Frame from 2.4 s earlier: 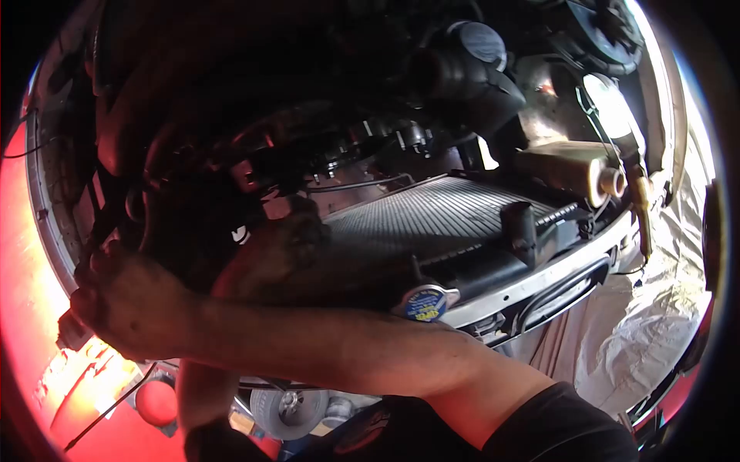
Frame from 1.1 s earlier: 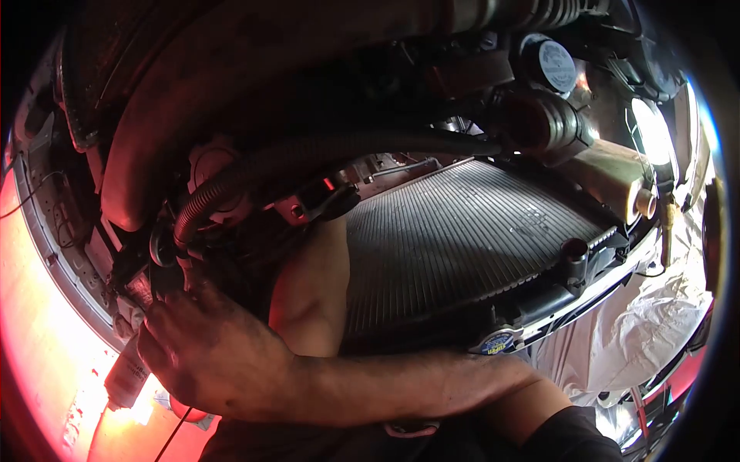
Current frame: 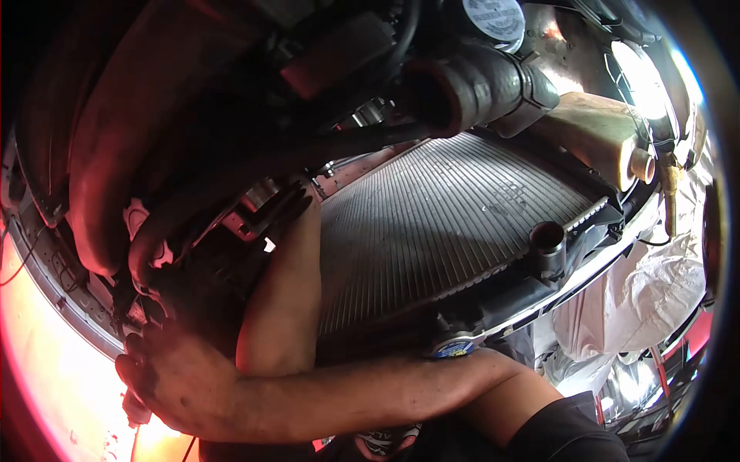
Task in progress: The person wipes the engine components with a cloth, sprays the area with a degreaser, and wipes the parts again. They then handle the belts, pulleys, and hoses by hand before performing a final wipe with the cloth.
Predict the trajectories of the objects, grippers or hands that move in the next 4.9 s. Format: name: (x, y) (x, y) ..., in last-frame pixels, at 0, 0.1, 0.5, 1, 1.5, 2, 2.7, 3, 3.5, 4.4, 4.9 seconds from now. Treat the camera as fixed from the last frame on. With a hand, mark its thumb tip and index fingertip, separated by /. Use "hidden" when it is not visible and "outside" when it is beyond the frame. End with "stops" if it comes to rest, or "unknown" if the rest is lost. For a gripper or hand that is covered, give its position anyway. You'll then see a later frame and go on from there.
gray wiping cloth: hidden hidden (308, 195) (303, 208) (300, 207) (332, 197) (343, 194) (338, 195) (331, 188) (371, 221) (308, 306)
left hand: (289, 195)/(279, 186) (291, 190)/(280, 180) (297, 184)/(286, 172) (293, 205)/(285, 190) (296, 216)/(292, 203) (330, 190)/(315, 178) (336, 193)/(307, 171) (334, 189)/(302, 172) (326, 192)/(319, 190) (361, 239)/(350, 210) (196, 450)/(176, 432)
right hand: (144, 394)/(141, 363) (154, 409)/(142, 369) (178, 437)/(147, 376) (167, 432)/(140, 377) (148, 407)/(139, 378) (129, 411)/(128, 396) (143, 400)/(126, 376) (138, 400)/(121, 374) (139, 400)/(127, 373) (127, 395)/(115, 361) outside/(198, 441)

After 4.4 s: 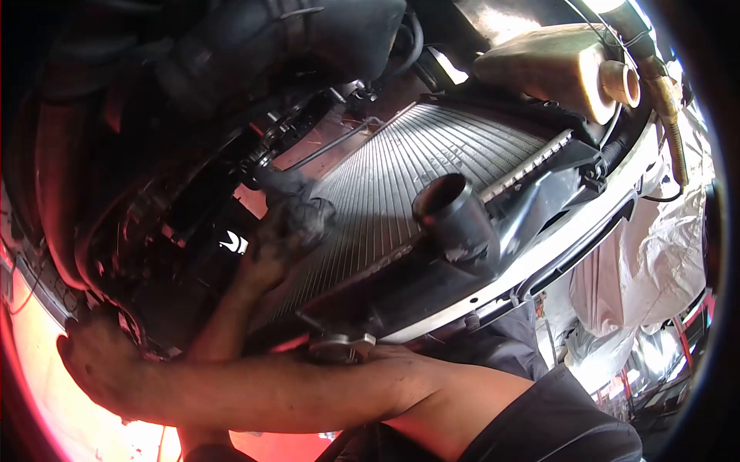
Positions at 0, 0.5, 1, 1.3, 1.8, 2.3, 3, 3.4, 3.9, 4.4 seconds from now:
gray wiping cloth: (304, 213) (228, 304) (156, 412) (211, 312) (449, 55) (357, 40) (379, 43) (418, 77) (602, 177) (703, 203)
left hand: (293, 233)/(283, 205) (160, 437)/(148, 423) (186, 412)/(158, 410) (179, 394)/(157, 395) (180, 354)/(165, 350) (176, 352)/(163, 347) (179, 367)/(167, 363) (177, 365)/(166, 361) (181, 350)/(167, 345) (198, 330)/(192, 322)
right hand: (94, 381)/(87, 354) (154, 456)/(156, 428) (168, 420)/(154, 409) unknown

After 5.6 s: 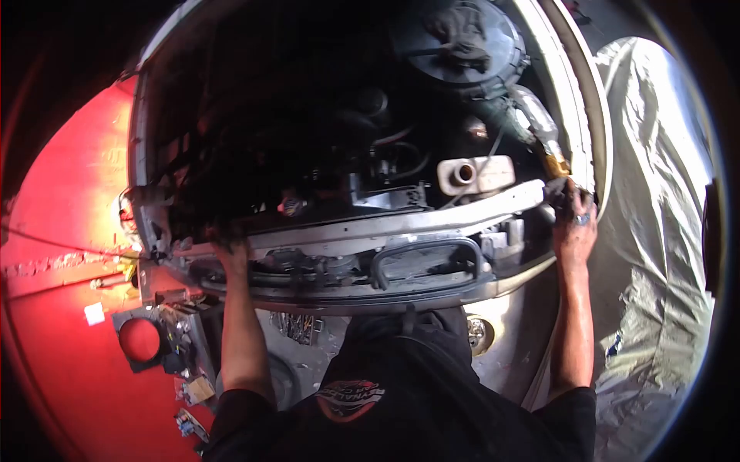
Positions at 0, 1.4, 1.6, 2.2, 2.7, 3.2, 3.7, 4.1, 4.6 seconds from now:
gray wiping cloth: (560, 194) (454, 169) (466, 163) (473, 167) (472, 169) (471, 168) (468, 169) (479, 172) (490, 174)
white and red degreaser spray can: (146, 198) (161, 168) (307, 145) (371, 151) (368, 150) (349, 135) (379, 163) (374, 157) (370, 169)
left hand: (233, 225)/(225, 217) (160, 148)/(128, 136) (314, 155)/(329, 105) (388, 165)/(405, 120) (384, 163)/(405, 117) (375, 115)/(371, 71) (395, 173)/(407, 127) (396, 164)/(405, 118) (395, 160)/(398, 110)
right hand: (566, 209)/(571, 179) (456, 188)/(465, 156) (462, 179)/(479, 151) (465, 184)/(489, 150) (466, 184)/(489, 150) (465, 183)/(486, 149) (462, 186)/(485, 151) (467, 184)/(495, 154) (482, 173)/(495, 157)

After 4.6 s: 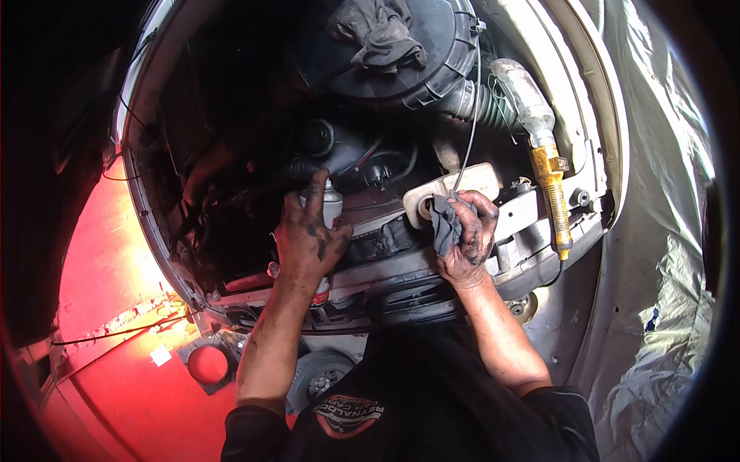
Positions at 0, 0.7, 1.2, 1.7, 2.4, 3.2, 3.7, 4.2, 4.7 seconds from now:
gray wiping cloth: (446, 223) (446, 218) (440, 216) (435, 213) (430, 209) (434, 209) stops
white and red degreaser spray can: (323, 234) (319, 206) (323, 223) (284, 272) (277, 224) (299, 222) (336, 265) (345, 266) (345, 259)
left hand: (340, 224)/(325, 169) (342, 186)/(332, 129) (339, 234)/(334, 178) (300, 250)/(249, 211) (270, 185)/(267, 173) (309, 192)/(275, 144) (353, 251)/(317, 204) (368, 247)/(332, 203) (357, 233)/(324, 189)

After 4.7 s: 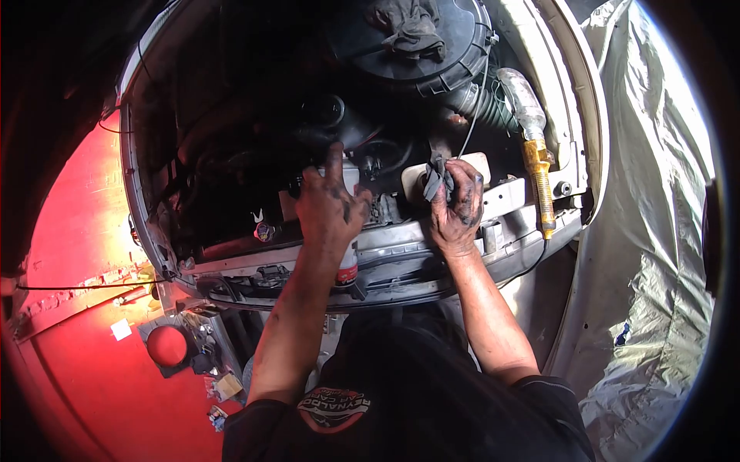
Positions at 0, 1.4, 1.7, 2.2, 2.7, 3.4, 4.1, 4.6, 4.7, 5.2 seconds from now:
gray wiping cloth: (437, 179) (433, 169) (446, 175) (491, 160) (508, 166) (503, 171) (504, 169) (509, 169) (506, 166) (479, 175)
white and red degreaser spray can: (343, 217) (161, 291) (193, 217) (287, 190) (312, 180) (321, 183) stops
left hand: (358, 194)/(335, 147) (176, 267)/(131, 277) (208, 214)/(189, 201) (286, 199)/(293, 178) (323, 184)/(311, 169) (330, 189)/(324, 167) (328, 185)/(327, 159) stops
right hand: (436, 180)/(448, 163) (432, 173)/(441, 160) (436, 163)/(451, 154) (510, 180)/(474, 149) (519, 185)/(504, 154) (494, 170)/(514, 158) (502, 176)/(511, 161) (506, 176)/(515, 160) (505, 177)/(512, 161) (470, 167)/(491, 162)

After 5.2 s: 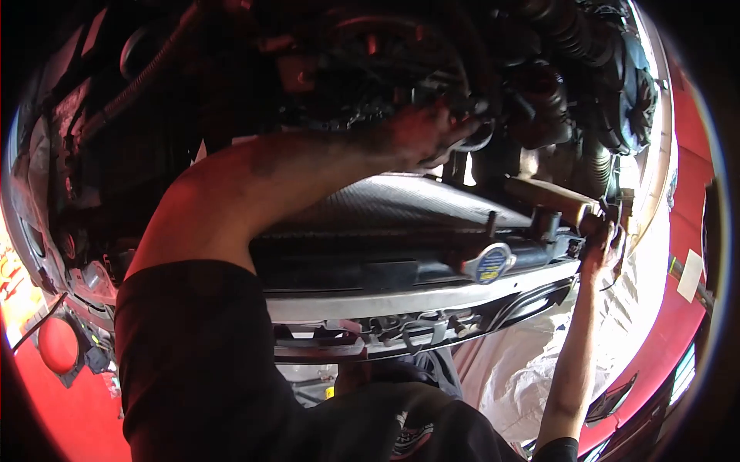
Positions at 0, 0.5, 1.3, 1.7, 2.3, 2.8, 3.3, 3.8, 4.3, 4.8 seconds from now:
gray wiping cloth: (605, 226) (605, 220) (597, 89) (558, 73) (567, 79) (568, 79) (569, 80) (570, 80) (561, 74) (542, 68)
white and red degreaser spray can: (437, 144) (489, 132) (661, 102) (438, 56) (437, 67) (453, 73) hidden hidden hidden hidden
left hand: (451, 159)/(479, 126) (522, 162)/(583, 89) unknown
right hand: (610, 223)/(611, 220) (605, 217)/(613, 218) (593, 107)/(597, 88) (549, 87)/(539, 69) (563, 83)/(560, 74) (551, 78)/(541, 65) (559, 78)/(545, 78) (561, 82)/(559, 67) (555, 90)/(547, 67) (544, 87)/(532, 73)

